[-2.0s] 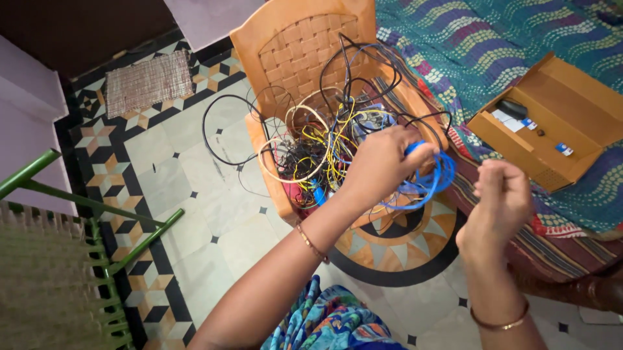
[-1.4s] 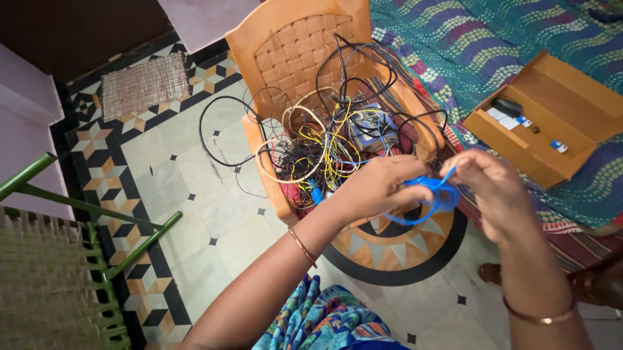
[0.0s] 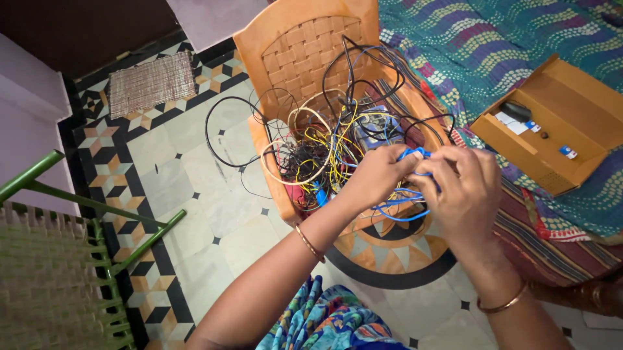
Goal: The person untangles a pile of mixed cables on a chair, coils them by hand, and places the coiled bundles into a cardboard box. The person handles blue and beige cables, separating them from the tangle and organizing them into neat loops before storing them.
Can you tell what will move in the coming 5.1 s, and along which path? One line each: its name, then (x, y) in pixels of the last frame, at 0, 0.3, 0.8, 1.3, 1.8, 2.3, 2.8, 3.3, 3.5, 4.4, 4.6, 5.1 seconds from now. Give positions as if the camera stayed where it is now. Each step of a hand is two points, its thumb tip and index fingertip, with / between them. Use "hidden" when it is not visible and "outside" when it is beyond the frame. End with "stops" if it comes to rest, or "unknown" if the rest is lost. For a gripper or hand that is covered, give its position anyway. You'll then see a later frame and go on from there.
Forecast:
bright blue cable: (407, 185) (417, 196) (418, 196) (400, 182) (389, 155) (465, 169) (599, 197) (606, 168) (591, 166) (540, 175) (535, 176) (527, 182)
left hand: (419, 156)/(412, 165) (431, 163)/(415, 170) (426, 185)/(426, 155) (407, 170)/(411, 147) (388, 138)/(391, 129) (443, 141)/(445, 139) (556, 185)/(553, 178) (559, 166)/(553, 160) (547, 170)/(542, 165) (510, 192)/(510, 194) (508, 199)/(505, 198) (500, 212)/(492, 214)
right hand: (416, 169)/(424, 167) (427, 158)/(432, 159) (430, 154)/(413, 163) (418, 151)/(407, 160) (393, 162)/(404, 150) (493, 184)/(487, 179) (615, 194)/(614, 181) (608, 182)/(613, 180) (600, 180)/(594, 176) (525, 193)/(518, 191) (514, 204)/(514, 197) (525, 214)/(518, 204)

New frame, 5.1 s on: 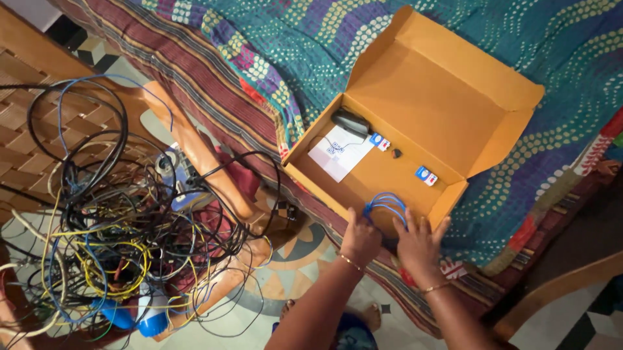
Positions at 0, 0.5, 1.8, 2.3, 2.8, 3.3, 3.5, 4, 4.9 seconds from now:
bright blue cable: (386, 211) (410, 229) stops
thin blue cable: (78, 170) (78, 170) (78, 170) (78, 170) (78, 170) (101, 293) (97, 332) (143, 286) (143, 286)
yellow cable: (112, 262) (112, 262) (112, 262) (112, 262) (106, 276) (46, 331) (95, 285) (108, 285) (84, 296)
left hand: (375, 238)/(370, 238) (384, 234)/(389, 218) outside/(63, 342) outside outside/(53, 348) outside (51, 325)/(45, 304) (78, 280)/(93, 274) (91, 287)/(97, 278)
right hand: (405, 235)/(399, 218) (407, 243)/(404, 223) outside/(173, 304) outside/(132, 317) (166, 321)/(178, 307) outside outside outside (233, 334)/(229, 313)

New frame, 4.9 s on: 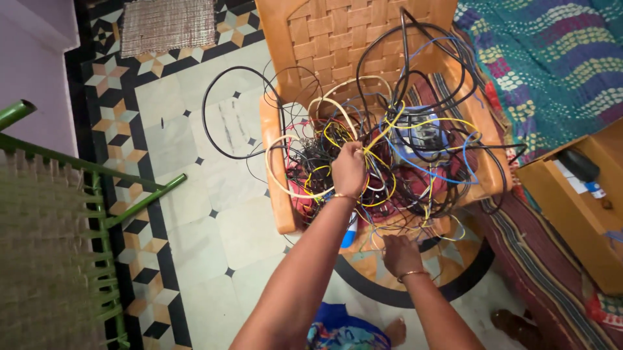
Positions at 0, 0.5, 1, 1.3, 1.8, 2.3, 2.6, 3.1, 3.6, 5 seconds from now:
thin blue cable: (433, 167) (430, 171) (590, 50) outside (532, 187) outside outside (410, 52) (445, 42) (394, 104)
yellow cable: (380, 151) (385, 150) (387, 204) (387, 204) (387, 204) (387, 204) (387, 204) (387, 204) (385, 163) (393, 172)
left hand: (360, 150)/(359, 146) (375, 162)/(375, 150) (450, 132)/(447, 132) (408, 112)/(403, 120) (599, 112)/(563, 103) (399, 160)/(388, 158) (423, 34)/(409, 44) outside/(407, 1) (381, 137)/(378, 125) (407, 123)/(399, 127)
right hand: (383, 254)/(384, 237) (418, 183)/(416, 184) outside outside (575, 132)/(578, 138) outside (580, 136)/(595, 120) (408, 103)/(401, 117) (442, 64)/(427, 75) (400, 155)/(398, 152)

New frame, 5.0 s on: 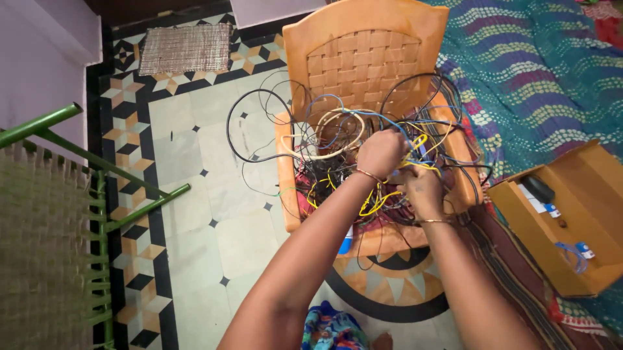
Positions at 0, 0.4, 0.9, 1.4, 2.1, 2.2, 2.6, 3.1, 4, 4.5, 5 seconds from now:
thin blue cable: (394, 131) (426, 147) (463, 133) (443, 145) (433, 146) (418, 137) (417, 74) (430, 88) (431, 120) (457, 149) (409, 135)
yellow cable: (394, 185) (397, 183) (408, 164) (397, 172) (380, 173) (372, 184) (391, 193) (414, 164) (422, 158) (444, 168) (414, 164)
left hand: (405, 146)/(398, 150) (391, 153)/(387, 151) (391, 145)/(389, 151) (387, 157)/(379, 159) (381, 164)/(378, 180) (369, 131)/(378, 146) (402, 73)/(421, 80) (396, 110)/(411, 111) (421, 127)/(417, 127) (422, 171)/(419, 159) (418, 1)/(409, 18)
right hand: (399, 173)/(396, 171) (412, 163)/(409, 168) (472, 139)/(463, 148) (440, 154)/(428, 161) (467, 124)/(454, 143) (454, 127)/(444, 140) (387, 151)/(390, 154) (434, 106)/(425, 109) (405, 151)/(418, 144) (435, 144)/(422, 153) (454, 149)/(454, 145)

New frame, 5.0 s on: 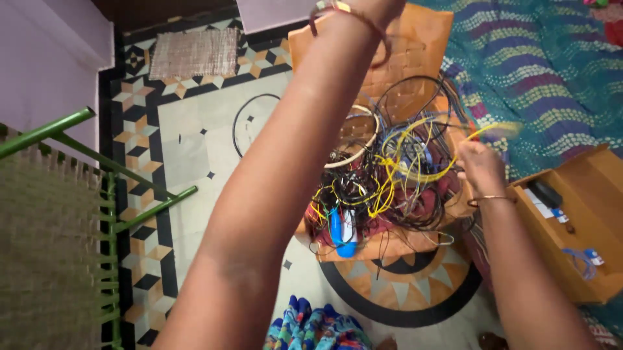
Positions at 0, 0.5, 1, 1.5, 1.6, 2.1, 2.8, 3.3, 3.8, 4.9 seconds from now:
thin blue cable: (414, 136) (437, 81) (502, 107) (532, 155) (505, 149) (425, 204) (457, 184) (431, 163) (432, 178) (386, 118)
yellow cable: (419, 165) (401, 227) stops
left hand: (424, 4)/(415, 21) (420, 63)/(416, 90) (402, 142)/(403, 149) (381, 173)/(374, 178) (372, 154)/(355, 162) (396, 149)/(400, 164) (450, 162)/(433, 183) (387, 106)/(391, 123) (423, 173)/(423, 188) (364, 82)/(364, 110)
right hand: (460, 151)/(460, 148) (468, 154)/(460, 158) (596, 110)/(587, 120) outside outside/(609, 161) (387, 239)/(392, 234) (489, 200)/(474, 211) (462, 226)/(459, 222) (415, 221)/(412, 226) (454, 175)/(448, 176)

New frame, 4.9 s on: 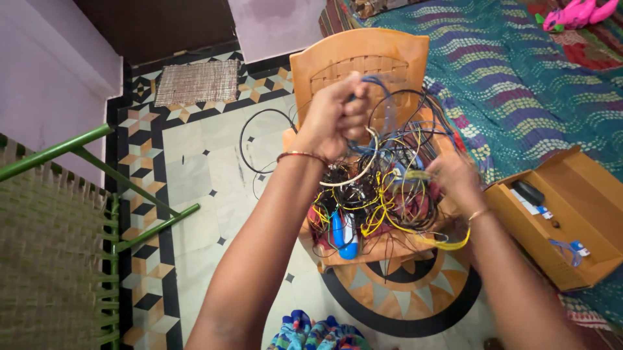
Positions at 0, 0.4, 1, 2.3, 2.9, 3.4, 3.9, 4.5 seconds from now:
thin blue cable: (375, 112) (345, 107) (394, 157) (341, 117) (410, 170) (425, 195) (387, 160) (407, 171)
left hand: (355, 74)/(356, 95) (323, 82)/(329, 97) (395, 146)/(397, 158) (310, 85)/(320, 100) (400, 150)/(403, 166) (430, 163)/(421, 184) (367, 120)/(364, 138) (413, 169)/(414, 188)
right hand: (438, 165)/(433, 167) (474, 81)/(466, 91) (403, 170)/(404, 173) (528, 69)/(510, 78) (397, 207)/(406, 213) (444, 167)/(440, 167) (461, 201)/(450, 193) (391, 240)/(396, 237)

